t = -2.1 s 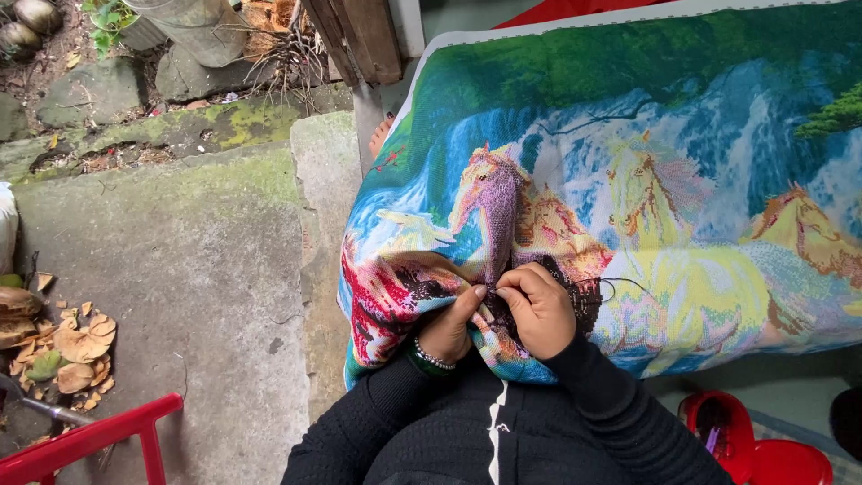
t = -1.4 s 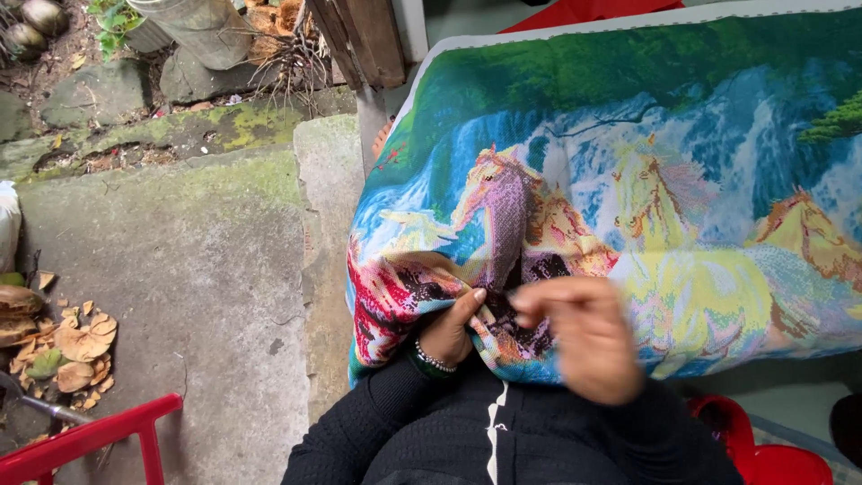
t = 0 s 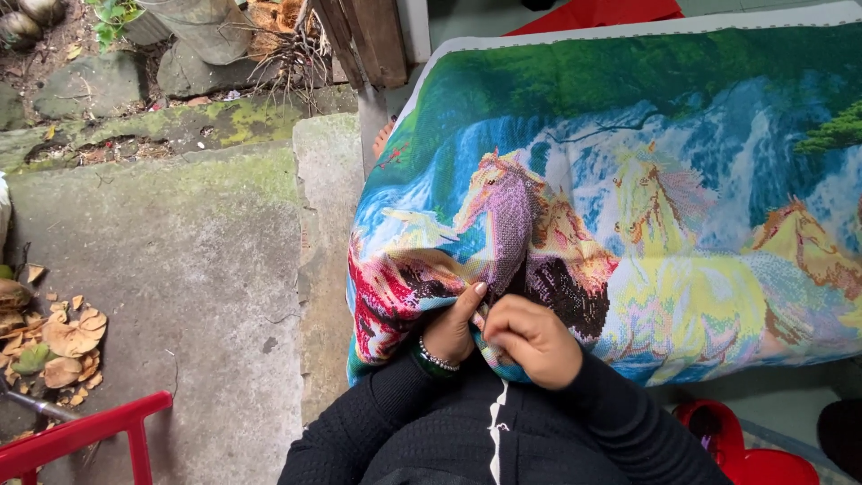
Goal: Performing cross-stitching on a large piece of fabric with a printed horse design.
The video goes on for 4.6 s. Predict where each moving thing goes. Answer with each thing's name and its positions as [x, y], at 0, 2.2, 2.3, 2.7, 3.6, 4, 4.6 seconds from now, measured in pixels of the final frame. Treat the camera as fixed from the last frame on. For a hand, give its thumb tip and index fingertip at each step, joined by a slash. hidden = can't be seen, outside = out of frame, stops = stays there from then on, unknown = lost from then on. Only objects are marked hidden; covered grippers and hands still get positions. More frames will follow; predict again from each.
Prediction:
needle with dark thread: [483, 321] hidden [655, 352] [501, 295] [500, 294] [499, 294] [489, 292]
left hand: [486, 274]/[484, 264] [507, 279]/[497, 269] [507, 279]/[496, 268] [506, 284]/[495, 272] [503, 283]/[493, 268] [498, 280]/[495, 266] [493, 289]/[498, 294]
right hand: [487, 334]/[484, 340] [823, 429]/[829, 415] [705, 378]/[709, 374] [512, 297]/[507, 291] [512, 287]/[509, 289] [510, 287]/[506, 291] [496, 295]/[492, 292]

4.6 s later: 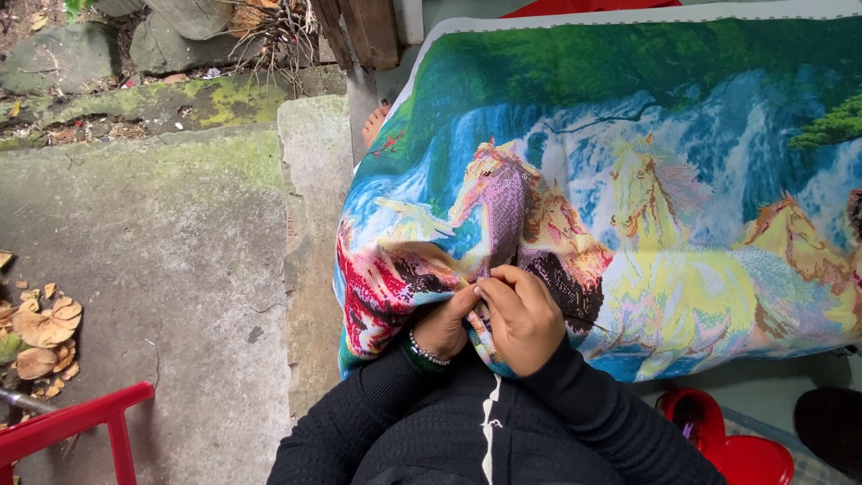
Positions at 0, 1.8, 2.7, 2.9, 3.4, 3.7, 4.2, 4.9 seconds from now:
left hand: [483, 281]/[489, 287] [485, 271]/[482, 259] [488, 273]/[482, 256] [487, 274]/[481, 257] [490, 271]/[483, 254] [490, 272]/[483, 255] [494, 282]/[487, 264] [485, 284]/[485, 273]

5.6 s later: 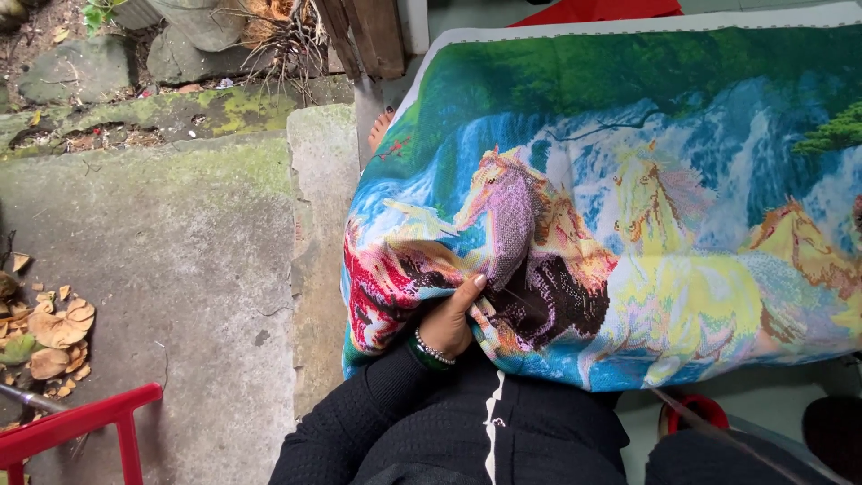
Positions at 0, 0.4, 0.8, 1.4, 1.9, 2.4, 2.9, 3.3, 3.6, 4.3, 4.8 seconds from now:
needle with dark thread: [497, 290] [506, 294] [499, 293] [497, 291] [496, 290] [496, 287] [497, 287] [499, 287] [498, 287] [532, 289] [563, 291]

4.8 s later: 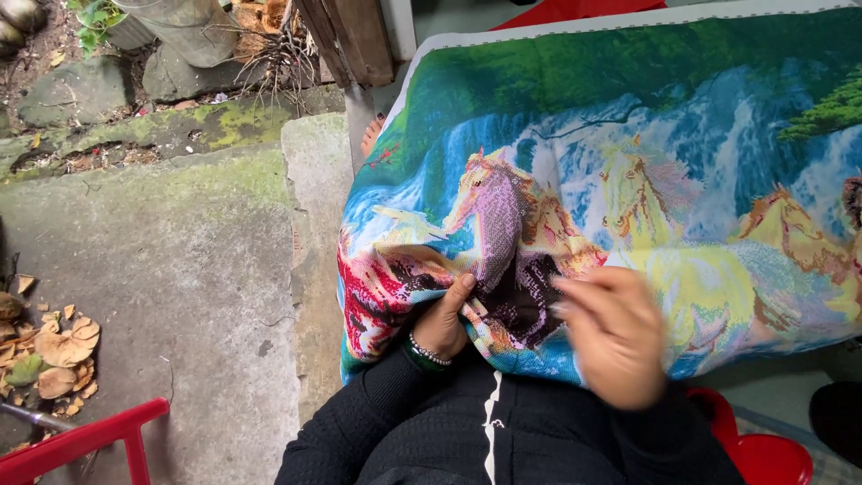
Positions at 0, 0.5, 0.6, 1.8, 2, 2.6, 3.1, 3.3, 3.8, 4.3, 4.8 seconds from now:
needle with dark thread: [550, 284] [488, 288] [488, 289] [486, 283] [478, 280] [496, 283] [538, 298] [554, 303] [487, 284] stops
right hand: [565, 300]/[559, 280] [498, 288]/[493, 286] [498, 288]/[493, 286] [493, 279]/[495, 276] [488, 288]/[477, 276] [545, 287]/[531, 287] unknown

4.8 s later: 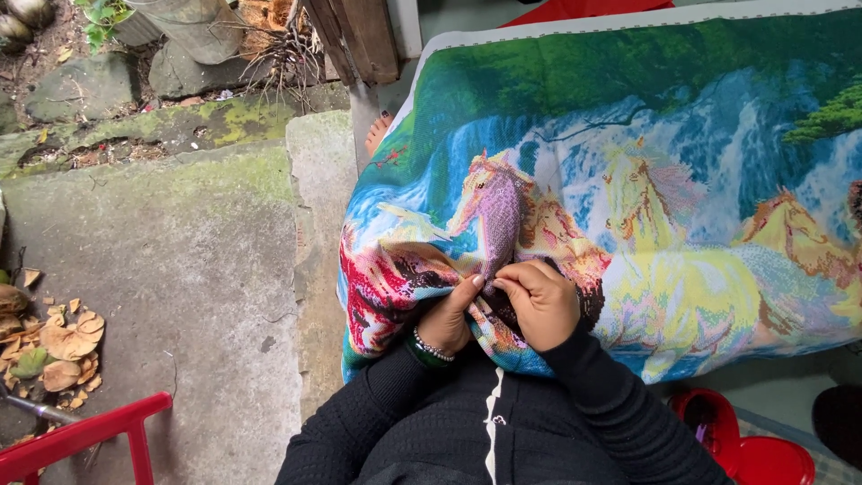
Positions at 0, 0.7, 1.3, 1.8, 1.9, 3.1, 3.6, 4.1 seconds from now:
needle with dark thread: [490, 280] [487, 297] [513, 276] [765, 404] [602, 321] [493, 281] stops
right hand: [498, 277]/[497, 278] [501, 311]/[504, 257] [592, 274]/[566, 267] [740, 326]/[737, 306] [633, 308]/[627, 298] [506, 279]/[503, 277] stops

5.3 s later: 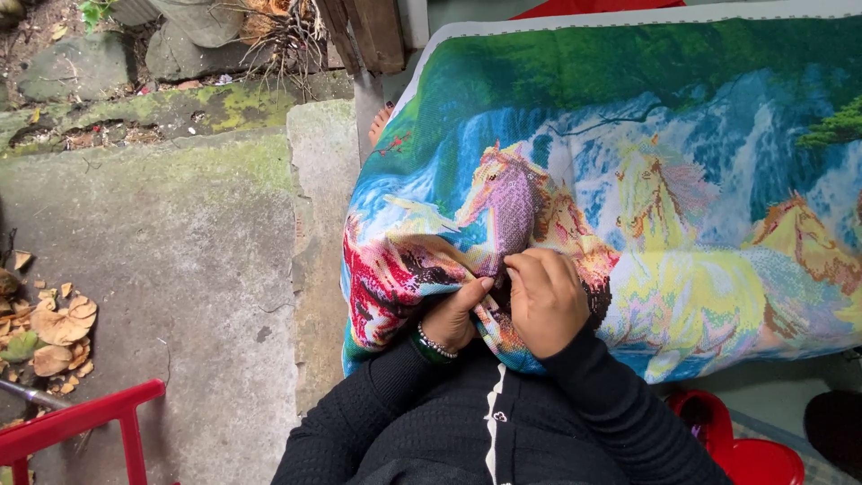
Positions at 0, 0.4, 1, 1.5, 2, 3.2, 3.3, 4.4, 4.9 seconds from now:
needle with dark thread: [504, 265] [495, 263] [500, 269] [504, 273] [504, 274] [500, 275] [501, 275] [488, 270] [820, 308]

